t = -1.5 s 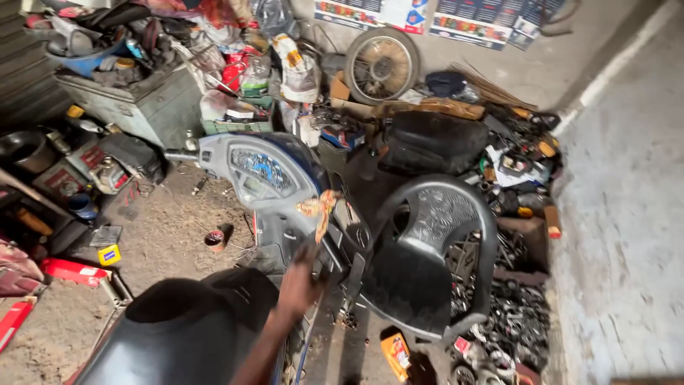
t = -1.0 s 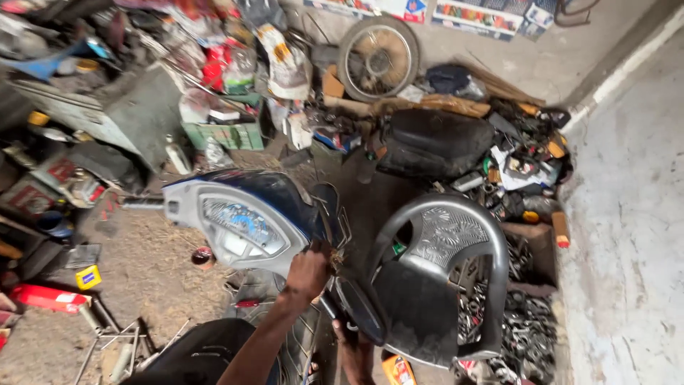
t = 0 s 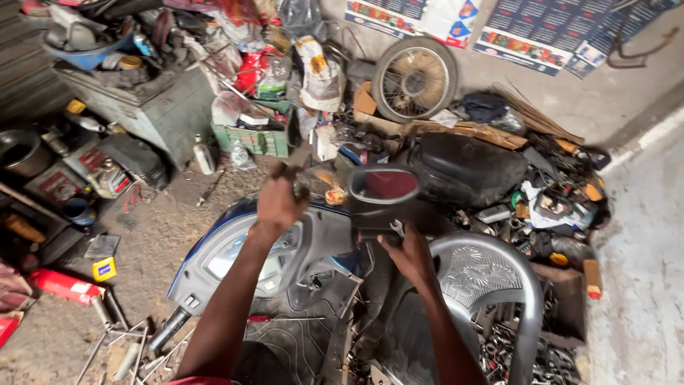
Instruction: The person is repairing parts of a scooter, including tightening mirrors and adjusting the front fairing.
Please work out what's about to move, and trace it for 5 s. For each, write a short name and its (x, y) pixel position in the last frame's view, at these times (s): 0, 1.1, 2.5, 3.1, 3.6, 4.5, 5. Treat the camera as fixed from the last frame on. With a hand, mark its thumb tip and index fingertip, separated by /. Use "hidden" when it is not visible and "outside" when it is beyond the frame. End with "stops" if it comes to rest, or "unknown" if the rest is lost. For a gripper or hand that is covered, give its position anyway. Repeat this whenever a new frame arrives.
scooter handlebar with grey and blue speedometer cowl: (254, 257) (270, 254) (287, 243) (269, 248) (266, 261) (255, 266) (258, 275)
oval rear-view mirror with orange cloth on its stem: (383, 184) (380, 181) (378, 187) (388, 196) stops
small open-ended spanner: (399, 230) (391, 227) (389, 226) (354, 252) hidden hidden hidden
left hand: (301, 186)/(300, 163) (334, 206)/(332, 199) (336, 199)/(337, 194) (335, 246)/(336, 241) (382, 265)/(384, 268) (392, 254)/(391, 250) (383, 239)/(385, 242)
right hand: (379, 237)/(397, 223) (375, 235)/(389, 219) (380, 232)/(393, 219) (360, 256)/(360, 246) (372, 225)/(357, 205) (346, 216)/(363, 214) (362, 223)/(362, 210)

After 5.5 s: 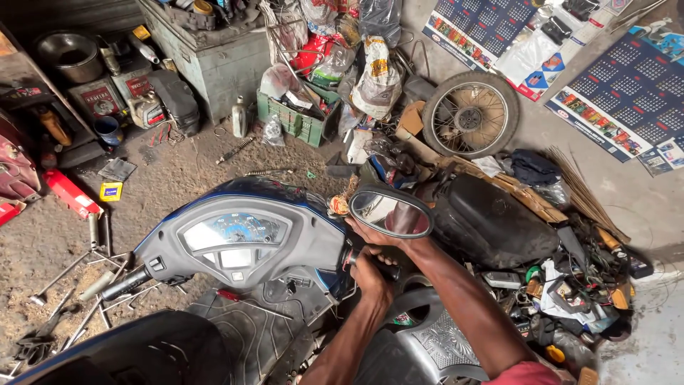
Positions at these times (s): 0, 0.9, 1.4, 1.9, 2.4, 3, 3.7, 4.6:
scooter handlebar with grey and blue speedometer cowl: (237, 237) (226, 257) (257, 235) stops
oval rear-view mirror with orange cloth on its stem: (390, 213) (308, 172) (416, 271) (305, 166) (292, 160) (348, 222) (423, 220) (297, 186)
small open-ended spanner: hidden hidden hidden (502, 266) (505, 330) (487, 342) (462, 343) (452, 343)
left hand: (375, 248)/(374, 253) (353, 313)/(358, 322) (340, 301)/(324, 262) (344, 209)/(354, 200) (349, 202)/(352, 200) (345, 197)/(347, 190) (366, 213)/(369, 205) (348, 194)/(349, 189)
right hand: (366, 217)/(369, 206) (332, 142)/(325, 148) (442, 312)/(440, 301) (511, 269)/(508, 263) (488, 323)/(478, 328) (469, 338)/(457, 343) (448, 343)/(437, 348) (438, 342)/(427, 348)

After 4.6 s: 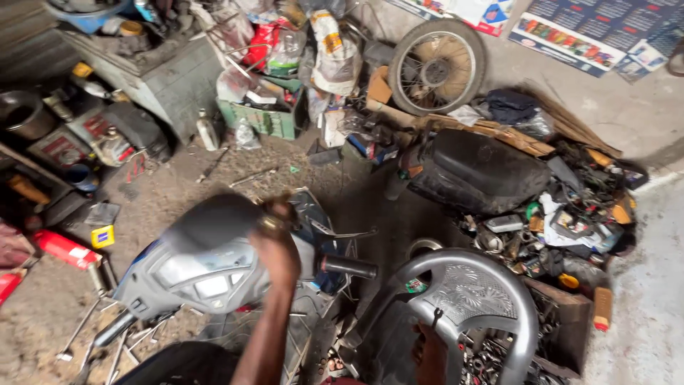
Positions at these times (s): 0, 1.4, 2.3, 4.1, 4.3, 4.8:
oval rear-view mirror with orange cloth on its stem: (217, 221) (356, 205) (266, 343) (241, 312) stops
small open-ended spanner: (436, 320) (436, 316) (368, 323) hidden hidden hidden
long screwdriver with red handle: hidden hidden hidden (231, 307) (238, 309) (259, 317)
left hand: (289, 208)/(292, 200) (314, 194)/(307, 177) outside/(248, 372) (267, 381)/(258, 379) unknown
right hand: (423, 322)/(414, 330) (423, 319)/(416, 326) (363, 334)/(367, 342) (271, 322)/(271, 316) (277, 329)/(275, 324) unknown

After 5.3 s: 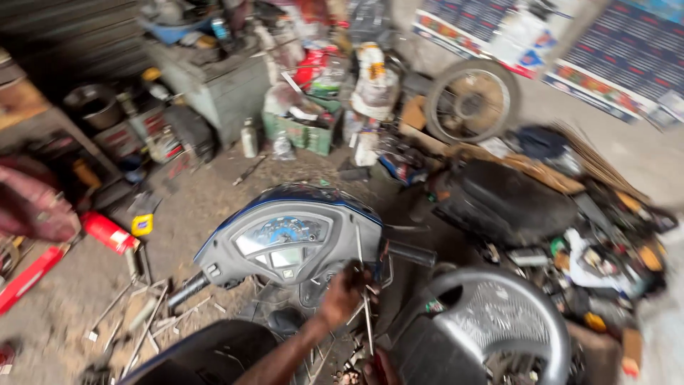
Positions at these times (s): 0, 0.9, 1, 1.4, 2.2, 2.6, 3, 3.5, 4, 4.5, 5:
scooter handlebar with grey and blue speedometer cowl: (284, 238) (272, 222) (272, 222) (271, 223) (272, 221) (276, 188) (286, 193) (277, 185) (278, 192) (297, 203) (303, 212)
long screwdriver with red handle: (369, 326) (352, 287) (352, 285) (358, 283) (338, 324) (332, 318) (345, 311) (349, 309) (349, 306) (351, 308) (362, 314)
left hand: (367, 276)/(370, 274) (337, 194)/(337, 187) (337, 195)/(337, 188) (336, 196)/(331, 191) (327, 182)/(323, 177) (313, 156)/(311, 157) (322, 159)/(324, 157) (308, 157)/(309, 153) (324, 163)/(325, 160) (340, 167)/(335, 166) (367, 185)/(359, 167)
right hand: (370, 374)/(370, 355) (355, 332)/(360, 312) (356, 332)/(361, 311) (359, 341)/(366, 315) (335, 360)/(339, 341) (329, 344)/(332, 325) (330, 342)/(334, 325) (334, 340)/(341, 322) (343, 340)/(347, 323) (334, 342)/(348, 321) (361, 339)/(354, 323)

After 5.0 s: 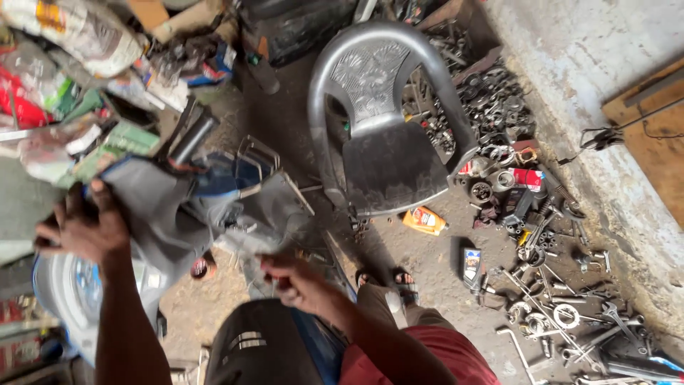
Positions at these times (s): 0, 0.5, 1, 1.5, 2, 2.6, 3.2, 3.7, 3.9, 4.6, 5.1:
long screwdriver with red handle: (248, 251) (240, 255) (240, 253) (240, 245) (233, 247) (234, 244) (231, 248) (235, 246) (232, 249) (250, 251) (297, 253)
left hand: (98, 184)/(81, 179) (105, 182)/(77, 183) (103, 185)/(76, 185) (101, 182)/(75, 183) (96, 175)/(70, 179) (99, 181)/(67, 181) (105, 183)/(76, 187) (105, 176)/(76, 184) (103, 179)/(73, 187) (148, 251)/(132, 254) (180, 211)/(184, 210)
right hand: (269, 264)/(256, 262) (266, 291)/(258, 264) (272, 275)/(269, 264) (264, 275)/(265, 262) (264, 283)/(264, 271) (265, 285)/(266, 270) (263, 289)/(263, 272) (266, 285)/(266, 266) (265, 289)/(267, 276) (293, 284)/(281, 262) (330, 291)/(324, 267)

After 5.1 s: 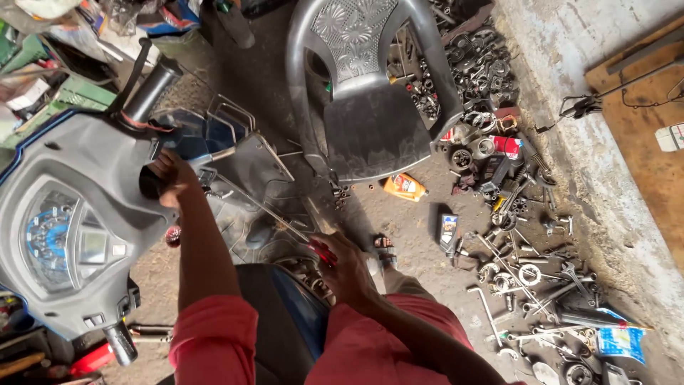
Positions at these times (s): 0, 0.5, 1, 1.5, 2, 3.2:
scooter handlebar with grey and blue speedometer cowl: (66, 235) (66, 235) (66, 235) (66, 235) (66, 235) (96, 251)
long screwdriver with red handle: (283, 222) (301, 224) (303, 231) (306, 230) (321, 238) (348, 243)
left hand: (145, 178)/(150, 177) (146, 184)/(146, 178) (147, 178)/(153, 180) (161, 176)/(165, 181) (213, 226)/(220, 221) (100, 358)/(89, 358)
right hand: (321, 262)/(314, 237) (338, 260)/(333, 239) (339, 268)/(333, 246) (337, 260)/(332, 238) (346, 265)/(339, 242) (369, 265)/(363, 251)

